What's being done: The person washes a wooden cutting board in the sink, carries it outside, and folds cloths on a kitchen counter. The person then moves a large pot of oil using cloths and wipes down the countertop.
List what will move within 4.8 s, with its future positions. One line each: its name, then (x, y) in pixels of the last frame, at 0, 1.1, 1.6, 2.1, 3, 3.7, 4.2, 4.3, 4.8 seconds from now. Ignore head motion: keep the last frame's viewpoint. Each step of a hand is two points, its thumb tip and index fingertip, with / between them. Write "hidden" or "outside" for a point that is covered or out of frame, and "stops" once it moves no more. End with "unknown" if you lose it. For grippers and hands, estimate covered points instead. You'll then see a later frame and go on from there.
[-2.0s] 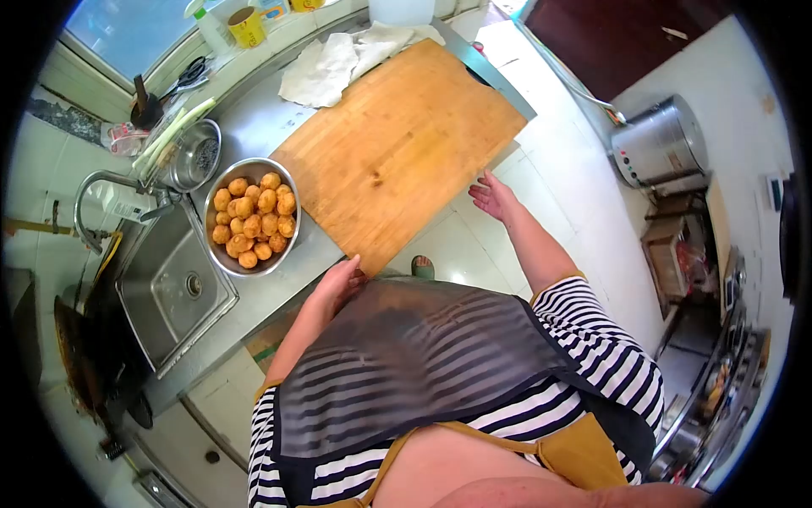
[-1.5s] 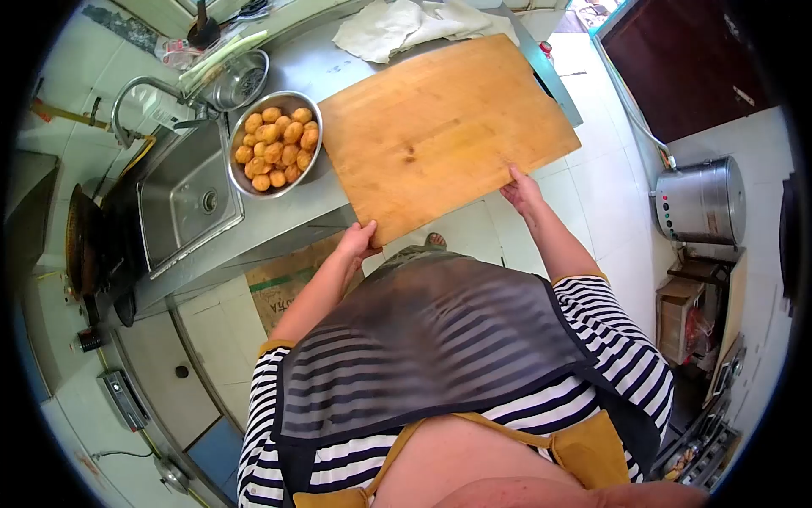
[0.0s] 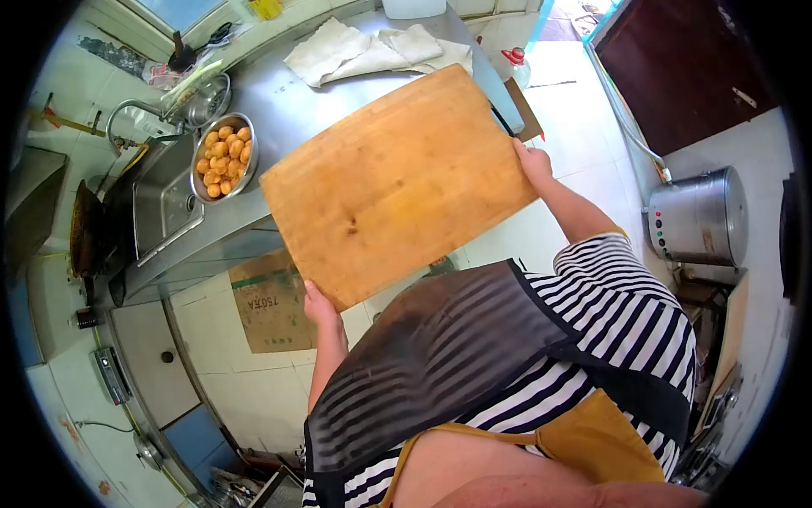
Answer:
wooden cutting board: (396, 184) (235, 369) (166, 347) (137, 276) (127, 268) (137, 256) (153, 239) (158, 242) (159, 242)
steel wool scrubber: (213, 99) (213, 99) (213, 99) (213, 99) (213, 99) (213, 99) (213, 99) (213, 99) (199, 108)
steel bowl of fried dough balls: (225, 159) (225, 159) (225, 159) (225, 159) (225, 159) (178, 189) (160, 187) stops
left hand: (307, 280)/(319, 281) (229, 434)/(239, 426) (156, 398)/(161, 381) (134, 303)/(138, 295) (128, 301)/(135, 292) (128, 295)/(133, 290) (128, 292)/(133, 290) (130, 296)/(136, 294) (133, 295)/(139, 294)
right hand: (514, 142)/(520, 156) (219, 350)/(220, 346) (163, 337)/(165, 328) (137, 279)/(138, 273) (121, 289)/(126, 287) (170, 217)/(169, 206) (177, 190)/(180, 181) (179, 147)/(182, 134) (197, 115)/(202, 102)

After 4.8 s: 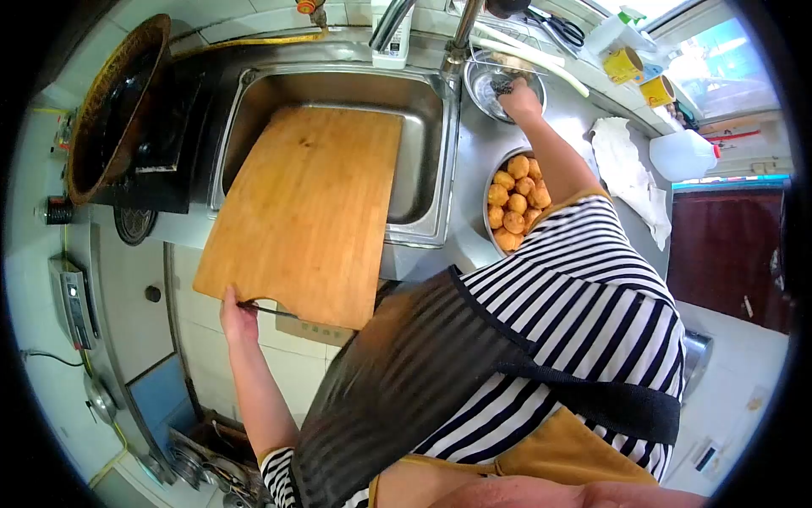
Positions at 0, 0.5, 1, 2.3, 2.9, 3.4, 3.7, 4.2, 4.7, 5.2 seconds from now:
wooden cutting board: (311, 210) (308, 221) (294, 234) (288, 212) (288, 222) (286, 236) (280, 243) (274, 237) (292, 218) (282, 243)
steel wool scrubber: (504, 88) (427, 91) (384, 139) (261, 172) (380, 115) (264, 202) (258, 197) (307, 126) (359, 114) (259, 234)
left hand: (227, 283)/(233, 280) (255, 296)/(264, 291) (232, 297)/(243, 305) (236, 293)/(246, 298) (238, 295)/(247, 302) (238, 294)/(247, 302) (239, 294)/(247, 303) (239, 296)/(247, 302) (238, 296)/(247, 303) (231, 291)/(240, 299)
right hand: (506, 97)/(515, 87) (441, 99)/(427, 74) (402, 149)/(384, 125) (275, 177)/(264, 170) (382, 123)/(385, 111) (276, 203)/(272, 200) (265, 199)/(266, 199) (305, 137)/(305, 135) (366, 118)/(369, 118) (266, 233)/(261, 221)

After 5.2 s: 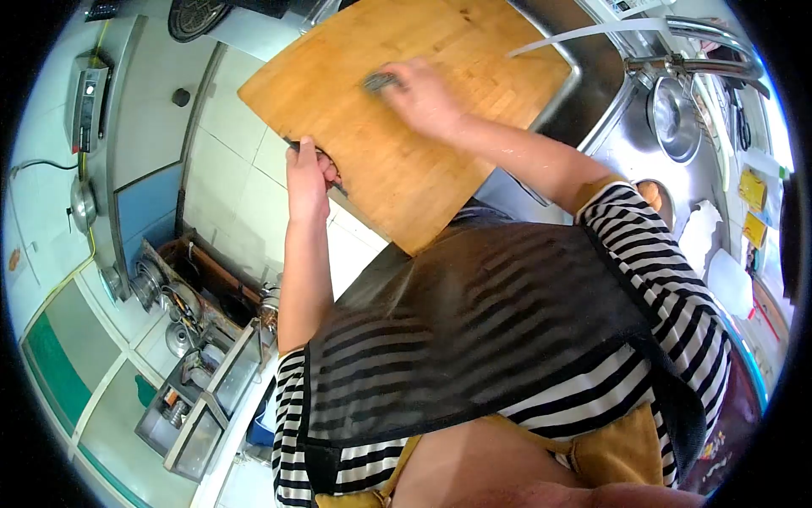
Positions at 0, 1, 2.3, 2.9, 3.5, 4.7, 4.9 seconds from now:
wooden cutting board: (406, 108) (405, 99) (416, 100) (422, 88) (393, 120) (405, 110) (400, 106)
steel wool scrubber: (378, 83) (436, 55) (534, 61) (461, 143) (474, 63) (424, 36) outside
left hand: (306, 136)/(313, 150) (300, 141)/(320, 149) (311, 141)/(326, 152) (309, 139)/(321, 147) (242, 176)/(255, 190) (259, 178)/(267, 197) (260, 179)/(270, 192)
right hand: (389, 86)/(387, 69) (449, 71)/(454, 65) (535, 71)/(541, 71) (479, 151)/(477, 138) (483, 77)/(486, 71) (451, 36)/(451, 31) (503, 2)/(507, 1)

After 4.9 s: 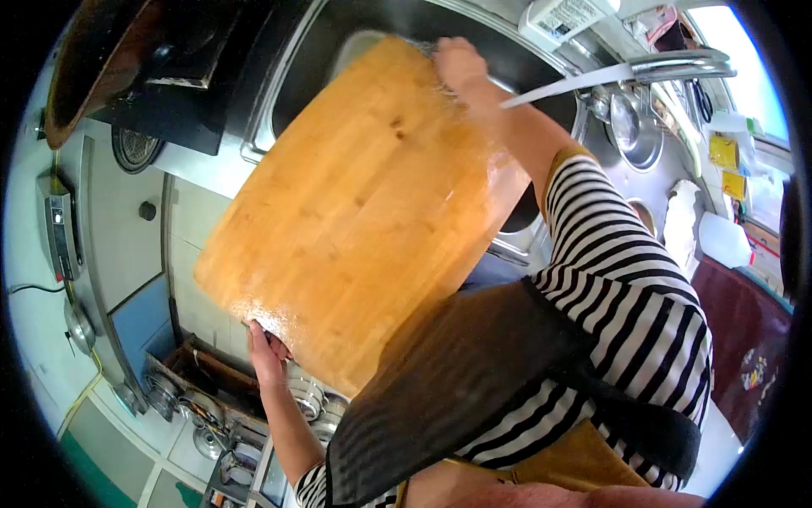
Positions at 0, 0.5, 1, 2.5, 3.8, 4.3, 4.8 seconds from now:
wooden cutting board: (362, 213) (357, 214) (357, 211) (349, 260) (353, 235) (366, 236) (374, 235)
steel wool scrubber: (431, 50) (367, 39) (354, 73) (397, 191) (239, 302) (477, 77) (471, 180)
left hand: (252, 322)/(265, 332) (251, 321)/(264, 327) (251, 318)/(263, 327) (266, 334)/(280, 338) (274, 327)/(284, 330) (277, 326)/(290, 332) (280, 331)/(294, 337)
right hand: (437, 63)/(441, 59) (385, 54)/(385, 50) (374, 83)/(375, 76) (416, 205)/(413, 188) (259, 290)/(258, 280) (479, 80)/(487, 74) (486, 193)/(488, 186)

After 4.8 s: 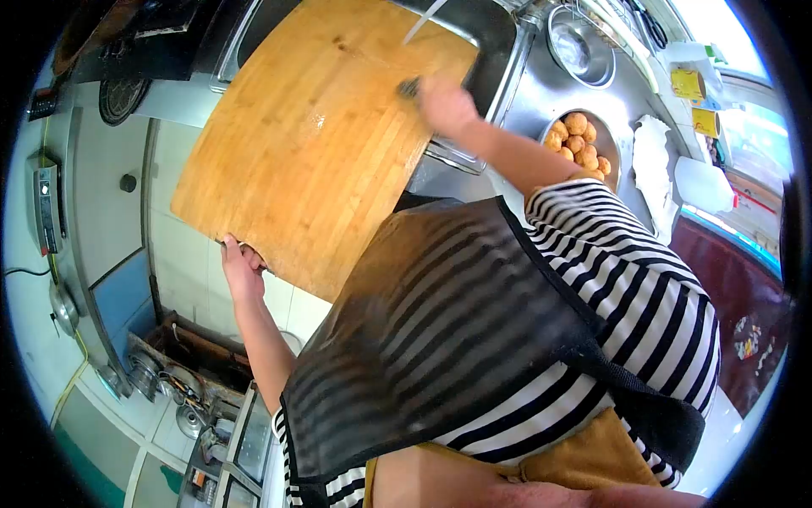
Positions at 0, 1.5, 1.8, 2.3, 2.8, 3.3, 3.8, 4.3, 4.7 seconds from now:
wooden cutting board: (317, 140) (322, 130) (318, 137) (294, 145) (288, 152) (302, 153) (299, 153) (277, 170) (276, 178)
steel wool scrubber: (409, 88) (404, 83) (378, 35) (317, 34) (175, 164) (274, 247) (511, 51) (582, 59) (582, 59)
left hand: (227, 236)/(239, 243) (235, 241)/(248, 247) (231, 232)/(242, 236) (229, 227)/(240, 233) (227, 227)/(238, 231) (216, 207)/(228, 216) (189, 232)/(200, 243) (171, 272)/(182, 280) (170, 278)/(183, 285)
right hand: (423, 99)/(426, 94) (420, 83)/(422, 71) (378, 48)/(384, 45) (309, 47)/(317, 44) (188, 155)/(189, 149) (287, 240)/(279, 231) (511, 36)/(520, 37) (544, 47)/(537, 48) (524, 23)/(512, 20)

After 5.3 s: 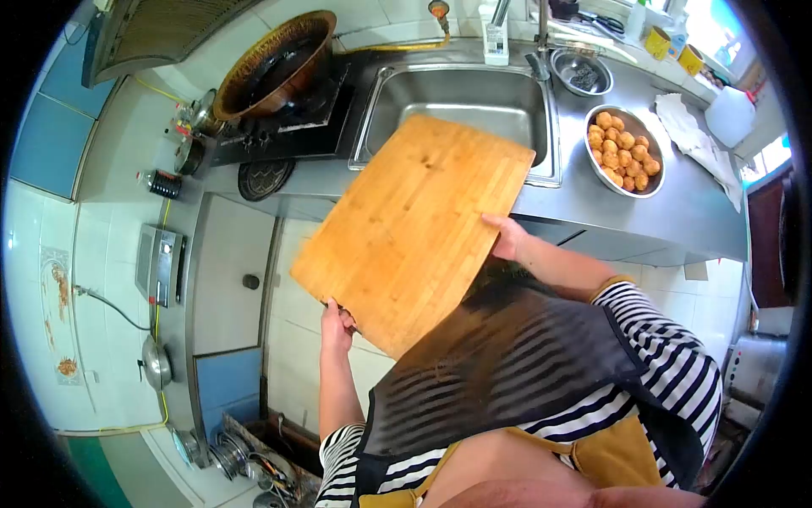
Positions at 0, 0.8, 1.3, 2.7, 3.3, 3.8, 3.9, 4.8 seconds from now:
wooden cutting board: (412, 231) (549, 288) (649, 318) (763, 263) (772, 206) (771, 168) (769, 159) (750, 105)
left hand: (328, 297)/(341, 303) (486, 336)/(488, 334) (618, 350)/(614, 345) (770, 230)/(770, 231) (777, 176)/(776, 178) unknown
right hand: (487, 214)/(473, 215) (586, 322)/(579, 314) (663, 301)/(658, 302) (758, 302)/(755, 300) (773, 246)/(770, 244) (772, 198)/(769, 197) (770, 187)/(767, 188) (757, 131)/(754, 131)

